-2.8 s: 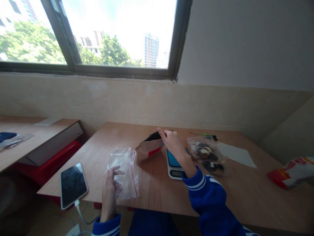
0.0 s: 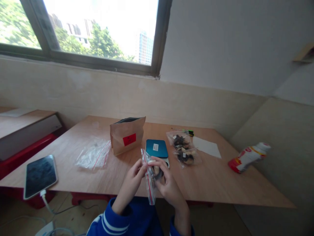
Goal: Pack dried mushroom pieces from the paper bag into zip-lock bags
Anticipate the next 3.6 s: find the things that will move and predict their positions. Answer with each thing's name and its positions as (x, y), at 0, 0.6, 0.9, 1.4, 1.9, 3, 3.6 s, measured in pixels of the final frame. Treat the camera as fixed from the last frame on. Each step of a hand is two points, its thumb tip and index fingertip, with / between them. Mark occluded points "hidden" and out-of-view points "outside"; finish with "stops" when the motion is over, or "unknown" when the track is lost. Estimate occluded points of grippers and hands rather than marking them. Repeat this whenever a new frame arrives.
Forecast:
clear zip-lock bag with white label: (154, 175) (141, 171) (136, 170) (136, 166) (157, 165) (134, 166) (126, 163)
pale dried mushroom slice: hidden hidden hidden hidden (158, 172) (140, 172) (132, 113)
left hand: (150, 165)/(150, 167) (142, 164)/(139, 171) (139, 164)/(135, 173) (141, 168)/(138, 175) (141, 169)/(145, 166) (124, 162)/(129, 158) (117, 160)/(123, 158)
right hand: (157, 179)/(149, 166) (150, 171)/(146, 168) (142, 170)/(140, 172) (147, 163)/(146, 166) (169, 158)/(169, 160) (132, 179)/(133, 172) (133, 117)/(133, 111)

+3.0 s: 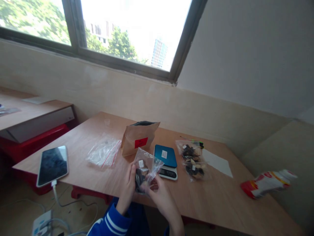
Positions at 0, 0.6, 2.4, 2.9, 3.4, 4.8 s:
clear zip-lock bag with white label: (146, 172) (137, 167) (143, 171) (142, 174) (141, 173) (129, 165)
pale dried mushroom slice: (150, 180) (151, 117) hidden hidden hidden hidden
dark dried mushroom strip: hidden hidden hidden hidden (150, 167) (145, 124)
left hand: (134, 165)/(139, 162) (126, 162)/(131, 160) (131, 161)/(135, 157) (131, 162)/(136, 164) (130, 162)/(139, 162) (118, 164)/(126, 161)
right hand: (142, 185)/(142, 178) (152, 122)/(153, 116) (134, 183)/(131, 166) unknown

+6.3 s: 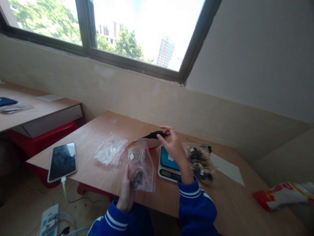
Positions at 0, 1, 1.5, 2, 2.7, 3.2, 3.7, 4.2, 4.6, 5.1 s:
clear zip-lock bag with white label: (141, 167) (145, 173) (156, 176) (146, 173) (134, 169) (117, 169) (131, 163) (135, 167) (124, 159) (111, 149)
small brown dried mushroom piece: hidden hidden hidden (151, 188) (148, 174) (155, 121) hidden hidden hidden hidden
dark dried mushroom piece: hidden hidden hidden hidden (125, 186) (108, 183) (125, 182) (130, 182) (147, 145) (152, 124)
left hand: (130, 164)/(138, 161) (131, 164)/(136, 159) (146, 167)/(147, 165) unknown

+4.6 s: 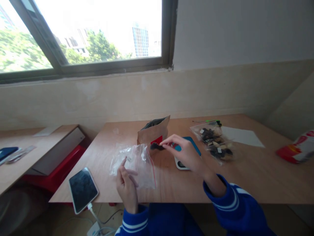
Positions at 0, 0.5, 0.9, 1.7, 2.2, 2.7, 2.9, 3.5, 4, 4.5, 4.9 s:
clear zip-lock bag with white label: (139, 168) (123, 161) (125, 163) (123, 161) stops
clear zip-lock bag with white label: (221, 153) (221, 153) (221, 153) (228, 162) (187, 179) (183, 185) (176, 181) (165, 171) (171, 170) (194, 169) (176, 172)
dark dried mushroom piece: (156, 147) (154, 123) hidden hidden hidden hidden hidden hidden hidden hidden hidden
round cream dried mushroom piece: hidden hidden hidden hidden hidden hidden hidden hidden hidden (194, 172) (178, 176)
left hand: (122, 167)/(123, 158) (116, 156)/(106, 151) (135, 167)/(133, 159) (191, 171)/(197, 173) (178, 172)/(177, 183) (176, 176)/(175, 182) (169, 173)/(169, 177) (172, 175)/(170, 185) (181, 183)/(178, 192) (173, 174)/(175, 169) (168, 174)/(172, 165)
right hand: (163, 144)/(161, 145) (159, 119)/(155, 122) (198, 138)/(197, 134) (233, 162)/(227, 156) (194, 183)/(186, 191) (189, 189)/(182, 200) (195, 188)/(184, 193) (175, 182)/(173, 184) (192, 171)/(189, 174) (216, 163)/(211, 166) (196, 167)/(198, 162)

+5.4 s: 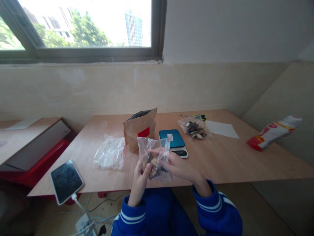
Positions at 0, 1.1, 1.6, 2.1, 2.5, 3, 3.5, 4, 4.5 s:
clear zip-lock bag with white label: (155, 159) (152, 158) (153, 155) (150, 152) (142, 151) stops
brown dried mushroom piece: hidden hidden (159, 145) (159, 140) (159, 117) (146, 111) hidden hidden hidden
round cream dried mushroom piece: (155, 162) hidden (152, 156) (152, 155) (143, 154) (144, 155) (144, 154) (147, 151) (152, 110)
dark-edged dried mushroom piece: hidden (147, 165) (148, 164) (146, 164) (138, 164) (138, 164) (137, 164) (140, 165) (137, 164)
left hand: (150, 162)/(150, 153) (144, 156)/(149, 151) (143, 156)/(150, 152) (142, 156)/(147, 149) (133, 156)/(136, 150) (133, 157)/(135, 152) (132, 157)/(134, 150) (134, 157)/(137, 150) (130, 157)/(133, 151)
right hand: (156, 162)/(148, 153) (151, 162)/(147, 149) (149, 150)/(148, 145) (153, 145)/(153, 138) (159, 121)/(162, 114) (146, 113)/(138, 110) (155, 134)/(151, 136) (148, 160)/(145, 150) (151, 114)/(157, 106)

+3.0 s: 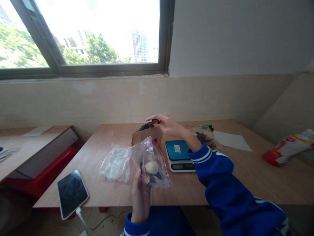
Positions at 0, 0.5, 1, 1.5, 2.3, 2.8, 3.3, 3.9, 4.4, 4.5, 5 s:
clear zip-lock bag with white label: (150, 163) (150, 163) (150, 164) (149, 164) (148, 163) (156, 166) (156, 164) (144, 162) (143, 161) (143, 161) (145, 159)
round cream dried mushroom piece: (152, 167) (152, 167) (156, 164) (162, 122) hidden hidden hidden hidden hidden hidden hidden
tan dried mushroom slice: hidden hidden hidden hidden hidden hidden (153, 158) (165, 137) (158, 123) hidden hidden
dark-edged dried mushroom piece: (146, 178) (145, 178) (148, 178) (145, 177) (146, 177) (155, 181) (153, 177) (140, 176) (138, 176) (139, 176) (142, 173)
left hand: (141, 169)/(143, 164) (140, 169)/(142, 162) (143, 170)/(144, 162) (138, 169)/(141, 163) (139, 169)/(140, 162) (148, 169)/(149, 161) (149, 170)/(150, 162) (135, 169)/(135, 162) (132, 169)/(132, 161) (132, 169)/(132, 161) (137, 173)/(134, 160)
right hand: (155, 124)/(147, 122) (165, 147)/(161, 149) (157, 174)/(154, 163) (161, 126)/(166, 118) (162, 140)/(159, 142) (151, 173)/(146, 164) (154, 164)/(153, 158) (167, 143)/(168, 135) (152, 123)/(157, 122) (154, 123)/(157, 121) (150, 158)/(152, 158)

